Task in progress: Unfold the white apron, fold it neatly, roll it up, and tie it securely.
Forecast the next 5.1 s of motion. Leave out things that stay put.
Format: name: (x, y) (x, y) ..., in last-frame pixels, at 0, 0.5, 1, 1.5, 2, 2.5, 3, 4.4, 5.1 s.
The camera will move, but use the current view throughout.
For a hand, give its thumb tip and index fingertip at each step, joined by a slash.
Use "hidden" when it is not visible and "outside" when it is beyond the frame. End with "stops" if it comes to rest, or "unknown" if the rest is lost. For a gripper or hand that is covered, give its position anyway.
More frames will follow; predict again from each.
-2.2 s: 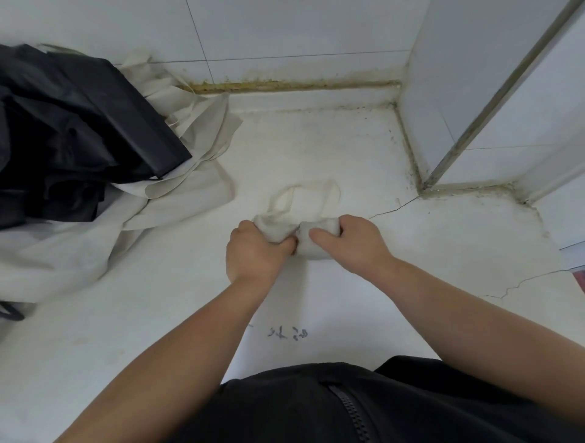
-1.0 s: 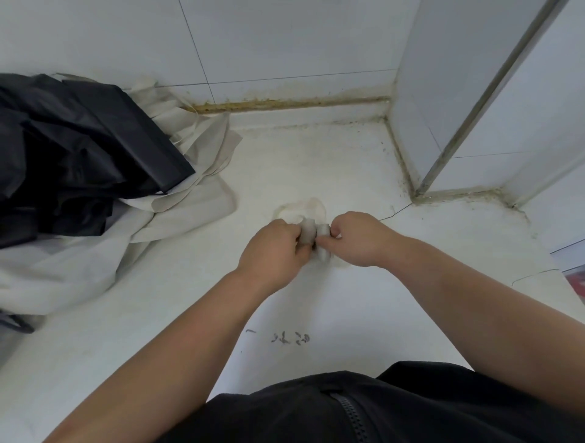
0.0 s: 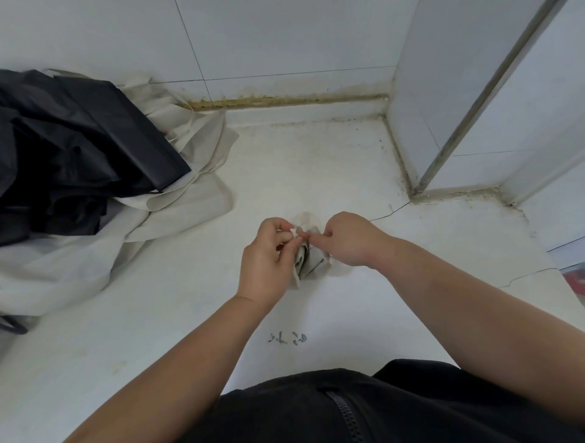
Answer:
white apron: (309, 256) (311, 259) (311, 269) (310, 273) (320, 278) (320, 278) (310, 266) (299, 276) (301, 279)
left hand: (298, 234)/(293, 228) (303, 239)/(298, 226) (301, 237)/(312, 246) (306, 248)/(326, 251) (320, 262)/(331, 256) (312, 249)/(306, 272) (301, 243)/(309, 255) (306, 249)/(307, 262) (298, 249)/(305, 259)
right hand: (308, 231)/(338, 248) (325, 244)/(318, 241) (312, 238)/(302, 235) (307, 240)/(311, 241) (324, 249)/(317, 242) (299, 244)/(294, 241) (313, 251)/(310, 250) (304, 254)/(307, 246) (301, 252)/(290, 255)

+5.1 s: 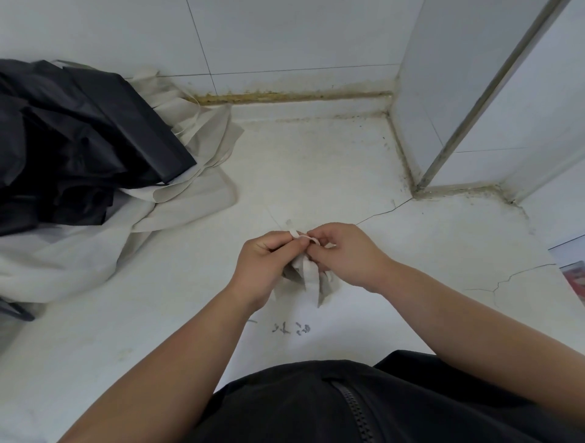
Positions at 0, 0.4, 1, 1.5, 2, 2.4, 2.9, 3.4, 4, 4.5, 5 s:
white apron: (306, 269) (306, 264) (308, 252) (307, 253) (304, 258) (306, 258) (314, 252) (312, 246) (315, 256) (318, 256) (320, 252)
left hand: (304, 240)/(311, 249) (293, 245)/(298, 252) (288, 231)/(287, 246) (289, 231)/(288, 247) (285, 234)/(281, 246) (288, 235)/(286, 243) (293, 230)/(293, 237) (302, 225)/(308, 229) (315, 239)/(317, 255) (319, 235)/(315, 255) (319, 234)/(323, 239)
right hand: (306, 244)/(296, 246) (312, 240)/(306, 249) (337, 220)/(327, 215) (314, 235)/(313, 238) (320, 246)/(326, 263) (330, 245)/(324, 256) (323, 222)/(369, 211) (328, 224)/(328, 239) (317, 236)/(316, 241) (321, 233)/(327, 241) (324, 229)/(333, 241)

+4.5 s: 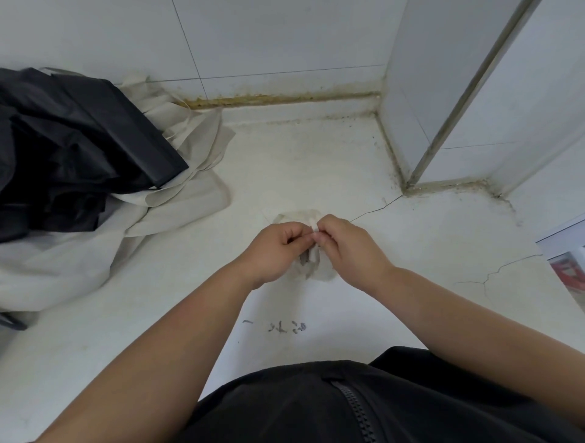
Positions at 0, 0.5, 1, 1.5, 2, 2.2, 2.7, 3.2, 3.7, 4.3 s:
white apron: (311, 254) (313, 250) (313, 251) (315, 251) (315, 255) (316, 257) (316, 256) (314, 248) (312, 250) (330, 201)
left hand: (312, 233)/(308, 253) (312, 233)/(315, 237) (313, 242)/(315, 231) (311, 238)/(306, 231) (309, 238)/(312, 238) (306, 237)/(310, 239) (311, 239)/(312, 239) (291, 240)/(284, 249) (289, 247)/(284, 255) (322, 200)/(331, 200)
right hand: (314, 232)/(319, 239) (317, 227)/(325, 239) (316, 223)/(319, 232) (324, 228)/(311, 227) (316, 240)/(316, 245) (321, 243)/(324, 242) (318, 239)/(316, 239) (335, 226)/(330, 229) (332, 228)/(329, 237) (325, 236)/(350, 191)

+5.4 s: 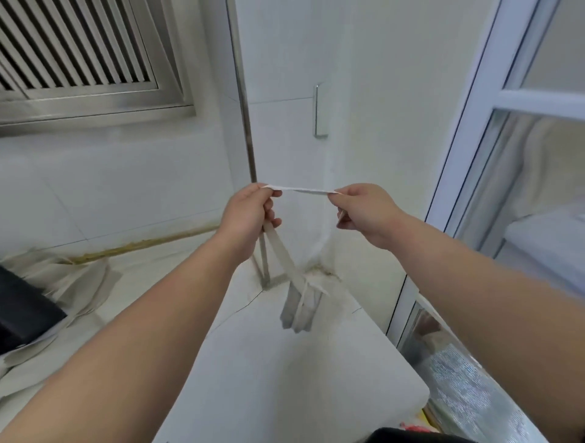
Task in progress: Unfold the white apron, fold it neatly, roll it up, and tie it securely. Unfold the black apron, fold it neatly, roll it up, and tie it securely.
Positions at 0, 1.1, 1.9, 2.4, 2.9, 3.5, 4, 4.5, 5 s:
white apron: (301, 304) (365, 156) (375, 179) hidden hidden hidden hidden hidden (362, 177)
black apron: outside outside outside outside outside outside outside outside (43, 342)
left hand: (268, 192)/(281, 196) outside (335, 3)/(334, 16) (65, 139)/(71, 146) outside outside outside outside (16, 237)/(32, 238)
right hand: (328, 196)/(329, 203) outside outside (136, 137)/(152, 153) outside outside outside outside (51, 239)/(114, 218)

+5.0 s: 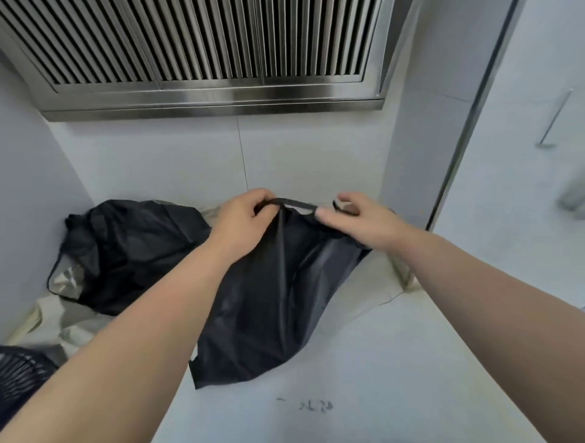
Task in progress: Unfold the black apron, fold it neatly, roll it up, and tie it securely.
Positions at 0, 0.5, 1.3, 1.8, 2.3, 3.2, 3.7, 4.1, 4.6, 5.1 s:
black apron: (274, 288) (320, 309) (356, 341) (367, 356) (365, 419) outside outside outside outside outside
left hand: (275, 200)/(281, 203) (264, 233)/(263, 229) (297, 346)/(273, 339) (318, 370)/(307, 377) (305, 402)/(303, 423) outside outside outside outside outside
right hand: (313, 208)/(330, 197) (411, 204)/(401, 222) (406, 309)/(395, 304) (405, 320)/(417, 337) (429, 361)/(460, 393) outside outside outside outside outside

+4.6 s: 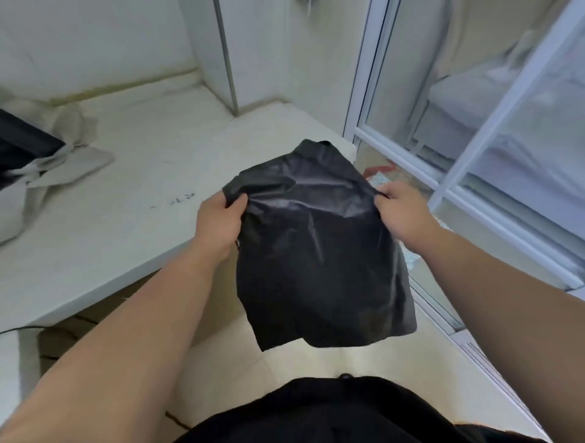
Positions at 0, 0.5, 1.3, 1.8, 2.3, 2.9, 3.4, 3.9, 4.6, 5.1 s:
black apron: (318, 251) (254, 258) (240, 200) (197, 160) (142, 119) (164, 154) (181, 163) (186, 162) (202, 166) (187, 169)
left hand: (242, 192)/(249, 188) (195, 228)/(193, 218) (133, 154)/(148, 138) (89, 85)/(103, 92) (60, 28)/(38, 12) (161, 154)/(154, 147) (183, 165)/(165, 157) (211, 175)/(211, 172) (225, 193)/(216, 179) (175, 216)/(171, 210)
right hand: (371, 197)/(369, 209) (294, 194)/(288, 201) (276, 113)/(254, 109) (211, 58)/(193, 49) (133, 18)/outside (200, 148)/(203, 145) (226, 132)/(229, 130) (231, 160)/(223, 157) (278, 174)/(265, 171) (237, 178)/(234, 173)

